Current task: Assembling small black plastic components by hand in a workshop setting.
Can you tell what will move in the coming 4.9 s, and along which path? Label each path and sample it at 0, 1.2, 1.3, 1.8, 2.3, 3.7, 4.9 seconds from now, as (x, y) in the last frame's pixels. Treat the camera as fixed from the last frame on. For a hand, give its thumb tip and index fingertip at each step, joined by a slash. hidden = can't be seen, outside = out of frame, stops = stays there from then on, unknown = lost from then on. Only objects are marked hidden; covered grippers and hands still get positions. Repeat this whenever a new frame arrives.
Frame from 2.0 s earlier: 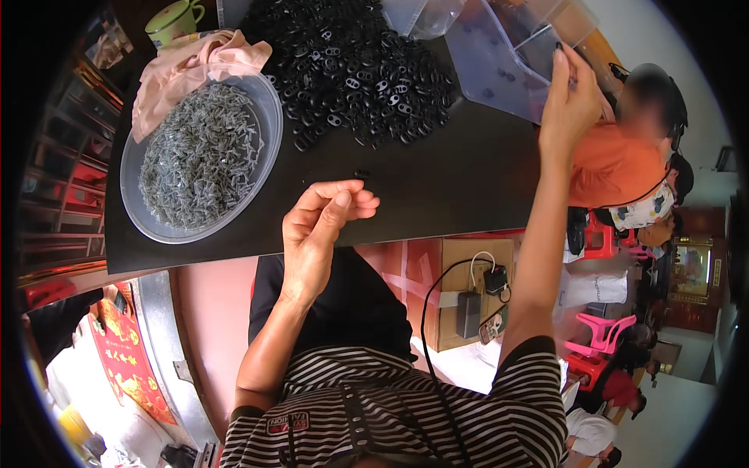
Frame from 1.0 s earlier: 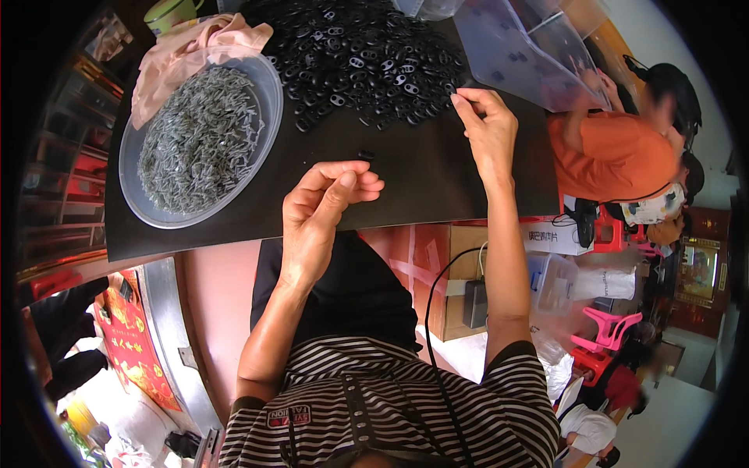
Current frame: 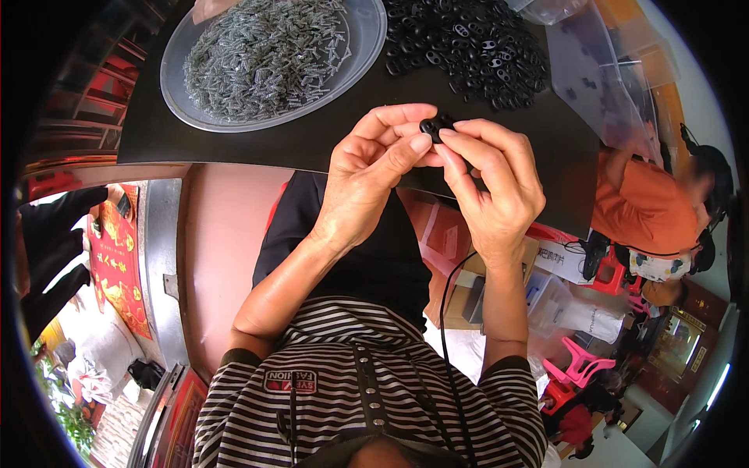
black oval plastic piece: (435, 126) hidden hidden (430, 112) hidden hidden hidden
black oval plastic piece: hidden (455, 89) (457, 88) (452, 90) (420, 115) (416, 126) (402, 112)
left hand: (419, 136)/(428, 116) (419, 134)/(426, 120) (422, 130)/(430, 116) (416, 121)/(421, 107) (408, 117)/(418, 118) (413, 131)/(414, 131) (391, 111)/(398, 113)
right hand: (445, 147)/(452, 136) (466, 106)/(470, 97) (464, 97)/(471, 89) (459, 97)/(464, 91) (449, 113)/(438, 109) (344, 41)/(350, 35) (370, 38)/(367, 40)

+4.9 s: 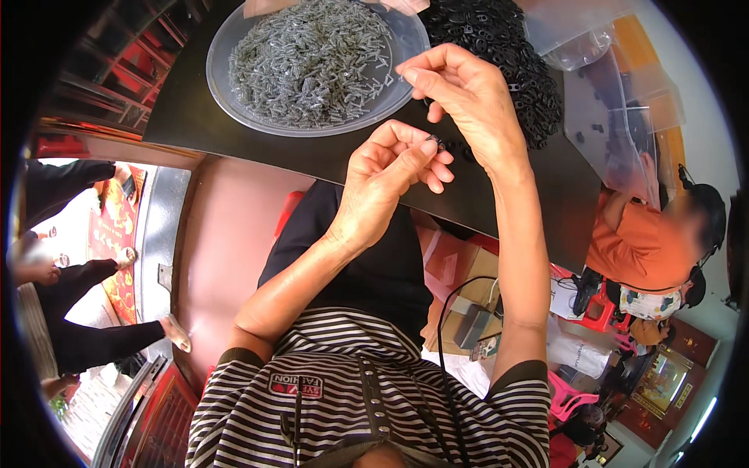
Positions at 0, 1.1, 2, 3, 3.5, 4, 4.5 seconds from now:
black oval plastic piece: (437, 143) (443, 153) (435, 138) (437, 142) (435, 149) (422, 150) (414, 161)
small translucent gray pin: hidden hidden hidden (443, 139) (442, 147) (431, 145) (423, 157)
left hand: (428, 141)/(432, 143) (436, 152)/(440, 157) (423, 135)/(432, 144) (426, 144)/(429, 146) (427, 155)/(433, 155) (414, 155)/(417, 152) (409, 164)/(410, 159)
right hand: (419, 70)/(414, 71) (389, 60)/(394, 54) (471, 125)/(461, 117) (464, 135)/(453, 130) (459, 147)/(451, 143) (504, 156)/(501, 142) (476, 166)/(481, 148)

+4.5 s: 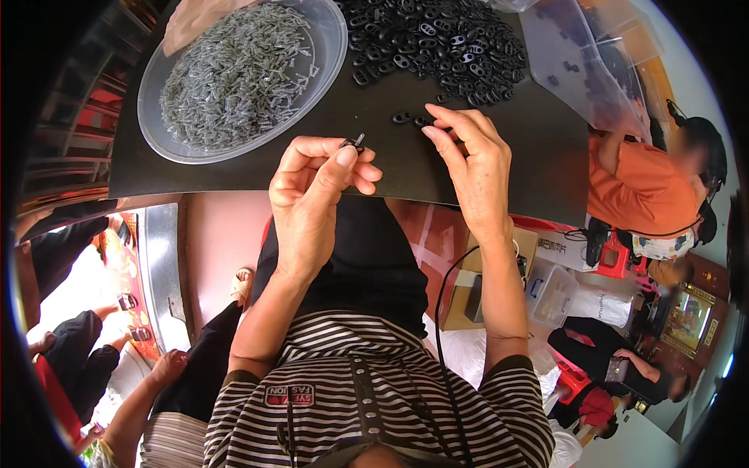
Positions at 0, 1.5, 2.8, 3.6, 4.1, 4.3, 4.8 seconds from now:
black oval plastic piece: (421, 122) (404, 120) (386, 137) (380, 148) (388, 153) (383, 145) (386, 153)
black oval plastic piece: (351, 146) (376, 138) (380, 141) (376, 147) (388, 155) (384, 147) (386, 156)
small translucent gray pin: (359, 139) (389, 134) hidden hidden hidden hidden hidden
left hand: (343, 151)/(346, 145) (371, 145)/(374, 146) (361, 145)/(373, 145) (363, 159)/(375, 153) (369, 150)/(376, 156) (371, 147)/(376, 153) (386, 183)/(390, 122)
right hand: (433, 133)/(434, 112) (424, 125)/(402, 104) (388, 162)/(386, 116) (395, 163)/(381, 122) (393, 169)/(384, 124) (384, 165)/(385, 116) (377, 175)/(397, 141)

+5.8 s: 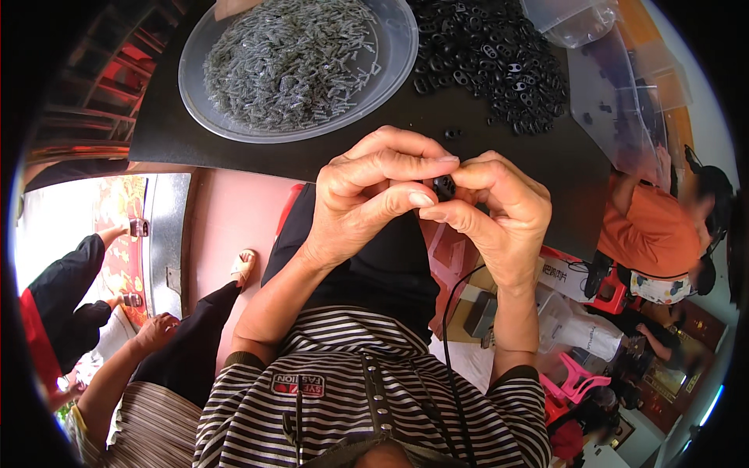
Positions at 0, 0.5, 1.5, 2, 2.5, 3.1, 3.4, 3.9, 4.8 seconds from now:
black oval plastic piece: (444, 186) (439, 173) (657, 116) hidden hidden hidden hidden hidden hidden
black oval plastic piece: (442, 188) (439, 174) (657, 116) hidden hidden hidden hidden hidden hidden
black oval plastic piece: hidden hidden hidden (529, 100) (507, 120) (483, 130) stops
black oval plastic piece: hidden hidden hidden hidden hidden hidden hidden (490, 102) (426, 146)
left hand: (430, 198)/(445, 168) (428, 177)/(443, 162) (438, 156)/(448, 150) (442, 158)/(451, 155) (444, 150)/(453, 142) (428, 154)/(432, 144) (429, 153)/(434, 143) (449, 148)/(454, 136) (428, 154)/(429, 146)
right hand: (425, 209)/(451, 188) (440, 181)/(444, 182) (656, 129)/(656, 125) (532, 109)/(541, 101) (524, 121)/(508, 115) (490, 128)/(496, 120) (485, 96)/(494, 96) (504, 109)/(496, 113) (400, 53)/(405, 51)

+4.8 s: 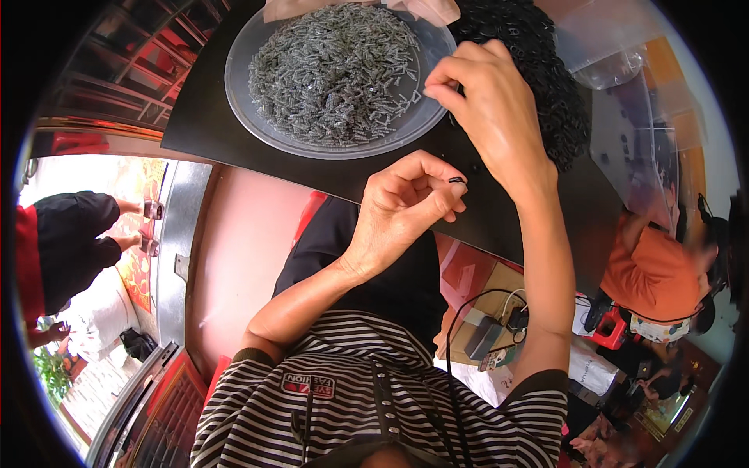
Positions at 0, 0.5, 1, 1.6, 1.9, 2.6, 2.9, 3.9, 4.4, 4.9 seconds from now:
small translucent gray pin: hidden hidden hidden hidden hidden hidden hidden (445, 82) (432, 87) (417, 87)
right hand: (442, 87)/(447, 85) (430, 83)/(437, 82) (432, 87)/(435, 82) (430, 85)/(436, 83) (420, 77)/(431, 73) (410, 77)/(417, 72) (403, 80)/(412, 74) (459, 74)/(440, 74) (440, 87)/(429, 78) (430, 84)/(422, 77)

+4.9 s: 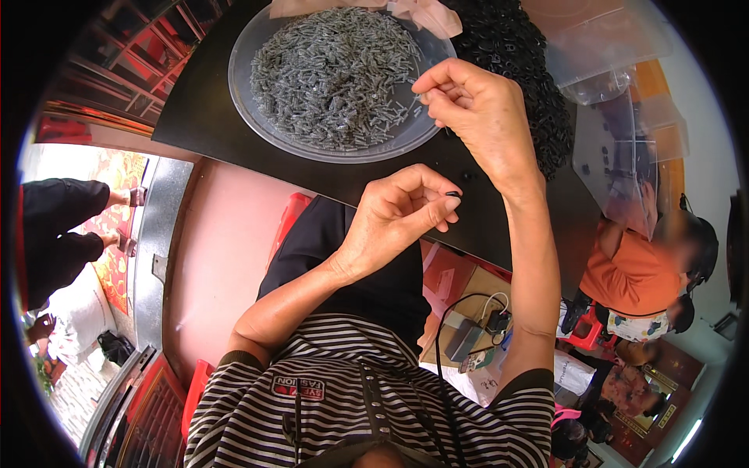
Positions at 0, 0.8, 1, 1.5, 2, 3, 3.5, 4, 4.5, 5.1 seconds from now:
black oval plastic piece: (495, 178) (495, 178) (495, 178) (495, 178) (495, 178) (495, 178) (484, 187) (497, 202) (493, 209) (484, 239)
black oval plastic piece: (453, 194) (450, 183) (448, 180) (447, 181) (446, 188) (482, 290) (470, 267) (457, 229) (459, 213) (467, 224)
small translucent gray pin: (419, 97) (437, 138) (442, 149) (452, 177) (468, 219) (489, 294) (478, 271) (466, 229) (467, 211) (476, 222)
left hand: (451, 202)/(456, 197) (441, 185)/(451, 180) (441, 180)/(451, 176) (440, 182)/(450, 180) (441, 190)/(449, 187) (476, 290)/(481, 286) (464, 269)/(470, 265) (451, 232)/(457, 227) (451, 213)/(458, 213) (453, 221)/(467, 215)
right hand: (431, 95)/(423, 88) (487, 160)/(477, 150) (477, 178)/(469, 167) (469, 178)/(460, 169) (464, 193)/(459, 181) (496, 191)/(500, 181) (476, 188)/(483, 178) (492, 211)/(498, 189) (497, 219)/(497, 193) (485, 240)/(491, 219)

